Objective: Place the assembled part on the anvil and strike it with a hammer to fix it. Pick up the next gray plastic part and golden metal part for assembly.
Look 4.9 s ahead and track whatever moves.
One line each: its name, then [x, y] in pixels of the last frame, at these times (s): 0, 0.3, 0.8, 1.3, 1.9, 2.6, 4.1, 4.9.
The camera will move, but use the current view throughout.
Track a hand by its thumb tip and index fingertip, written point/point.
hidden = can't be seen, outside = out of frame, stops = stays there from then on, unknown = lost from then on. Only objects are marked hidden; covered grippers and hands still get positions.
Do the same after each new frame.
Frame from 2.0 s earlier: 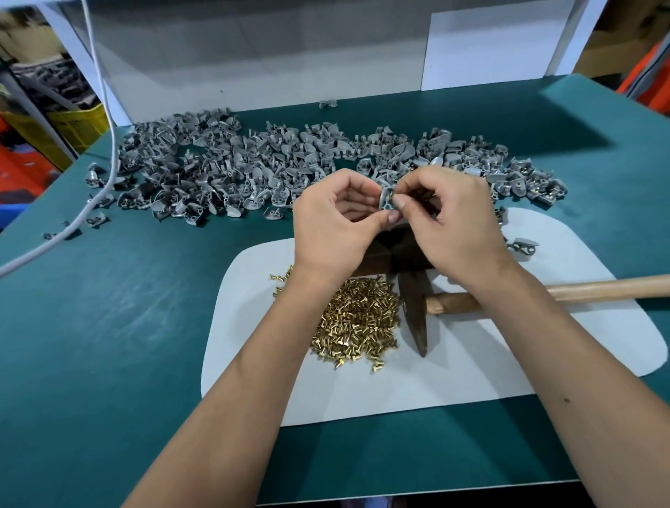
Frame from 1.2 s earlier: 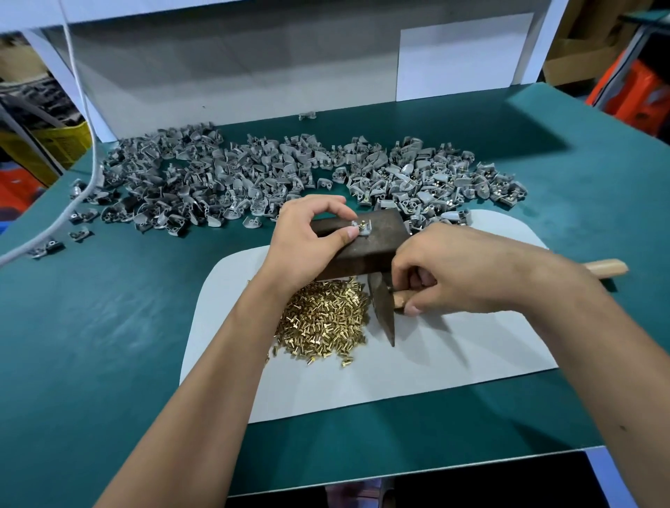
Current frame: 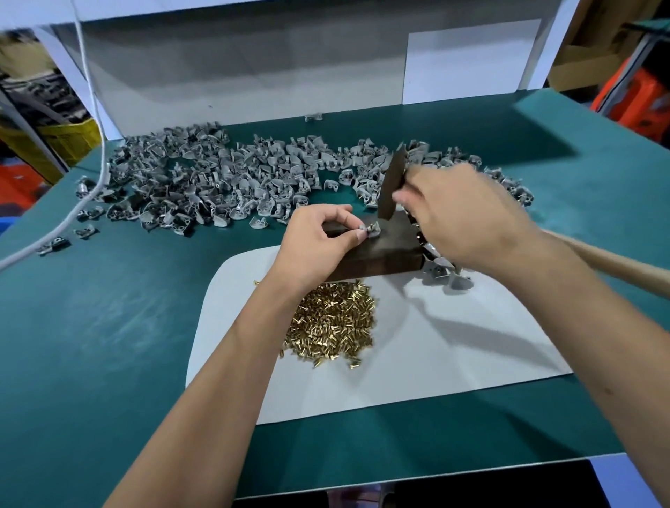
hammer with wooden handle: [393, 183] [377, 184] [383, 193] [383, 194] [396, 303] stops
small gray plastic clip: hidden hidden hidden hidden hidden hidden [199, 208] [310, 193]
left hand: [360, 235]/[363, 233] [360, 234]/[360, 232] [358, 234]/[361, 231] [360, 236]/[363, 232] [361, 234]/[365, 234] [288, 209]/[286, 212] [213, 208]/[190, 220] [307, 191]/[307, 182]
right hand: [400, 181]/[408, 191] [384, 180]/[393, 187] [389, 191]/[399, 197] [386, 199]/[403, 210] [398, 285]/[414, 275] [430, 256]/[424, 200] [259, 272]/[251, 272] [404, 198]/[402, 194]

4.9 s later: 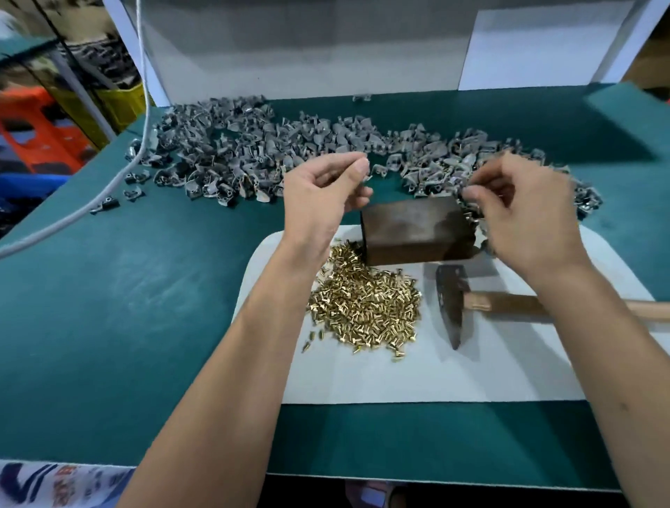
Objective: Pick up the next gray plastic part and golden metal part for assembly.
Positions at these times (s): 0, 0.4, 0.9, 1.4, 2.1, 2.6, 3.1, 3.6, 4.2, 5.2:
small gray plastic clip: [364, 174] [375, 174] [407, 184] [418, 195] [420, 194] [421, 201] [418, 191] [427, 186] [428, 193] [418, 218]
left hand: [361, 171]/[362, 161] [375, 184]/[379, 170] [402, 199]/[400, 172] [409, 212]/[411, 187] [417, 218]/[415, 186] [418, 225]/[415, 198] [415, 213]/[412, 187] [425, 208]/[419, 184] [427, 214]/[422, 196] [406, 213]/[410, 212]
right hand: [466, 188]/[464, 183] [469, 189]/[465, 188] [455, 187]/[447, 179] [432, 198]/[437, 171] [431, 199]/[439, 182] [433, 210]/[439, 200] [436, 194]/[433, 187] [444, 186]/[440, 183] [446, 195]/[444, 195] [470, 318]/[480, 296]

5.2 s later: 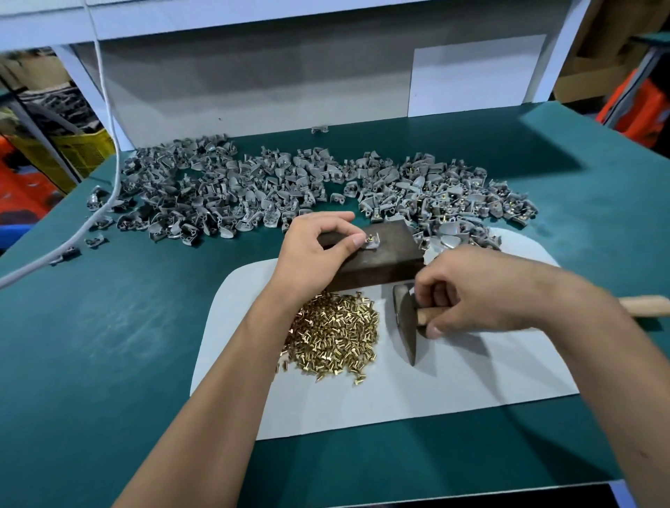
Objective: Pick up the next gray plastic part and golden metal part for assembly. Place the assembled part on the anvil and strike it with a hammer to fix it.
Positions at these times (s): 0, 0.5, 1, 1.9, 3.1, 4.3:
hammer with wooden handle: [406, 317] [394, 204] [405, 157] [384, 187] [405, 311] [399, 315]
left hand: [359, 238]/[362, 238] [361, 248]/[361, 244] [364, 249]/[364, 242] [364, 249]/[364, 242] [360, 242]/[365, 240] [288, 241]/[287, 242]
right hand: [425, 333]/[432, 311] [399, 216]/[411, 232] [407, 171]/[416, 190] [390, 192]/[405, 204] [418, 303]/[434, 298] [323, 267]/[340, 266]

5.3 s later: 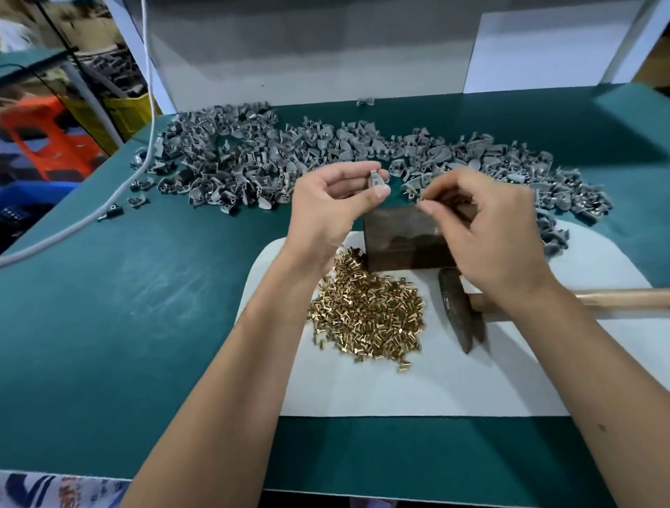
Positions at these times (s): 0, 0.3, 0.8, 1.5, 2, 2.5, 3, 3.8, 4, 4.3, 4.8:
hammer with wooden handle: [456, 304] [456, 304] [456, 304] [456, 304] [456, 304] [456, 304] [456, 304] [456, 304] [456, 304] [456, 304] [477, 256]
small gray plastic clip: [377, 181] [408, 197] [417, 203] [414, 203] [418, 207] [414, 203] [428, 193] [428, 199] [423, 201] [427, 224] [428, 226]
left hand: [382, 197]/[374, 174] [423, 216]/[399, 196] [422, 220]/[416, 189] [416, 228]/[413, 192] [419, 229]/[416, 201] [420, 226]/[410, 196] [423, 218]/[413, 202] [427, 222]/[420, 202] [429, 220]/[416, 199] [423, 220]/[422, 215] [419, 230]/[419, 223]
right hand: [428, 200]/[425, 193] [428, 194]/[423, 191] [423, 196]/[418, 189] [424, 202]/[418, 205] [430, 208]/[422, 208] [433, 203]/[422, 199] [443, 187]/[440, 191] [443, 196]/[438, 197] [439, 196]/[430, 197] [468, 256]/[479, 261] [489, 265]/[489, 267]

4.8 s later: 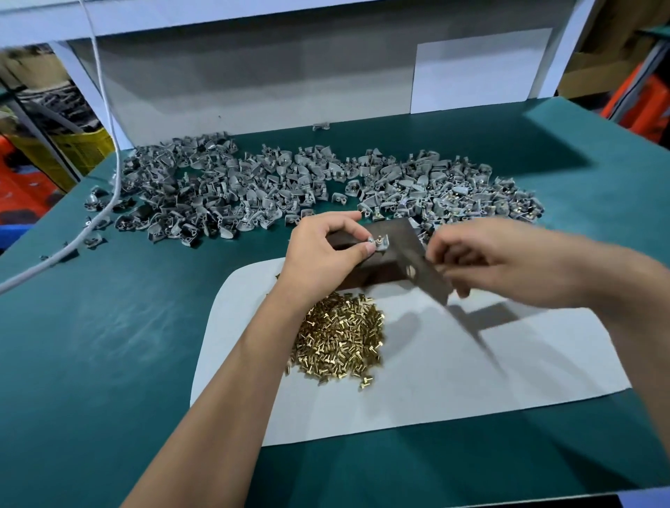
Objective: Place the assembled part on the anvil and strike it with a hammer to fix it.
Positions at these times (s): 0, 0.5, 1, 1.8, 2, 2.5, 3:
hammer with wooden handle: [419, 270] [395, 202] [393, 195] [389, 203] [412, 151] [411, 248] [416, 306]
right hand: [435, 275]/[434, 278] [402, 201]/[408, 217] [404, 195]/[415, 208] [394, 210]/[407, 222] [410, 169]/[420, 184] [422, 260]/[437, 264] [410, 275]/[426, 273]

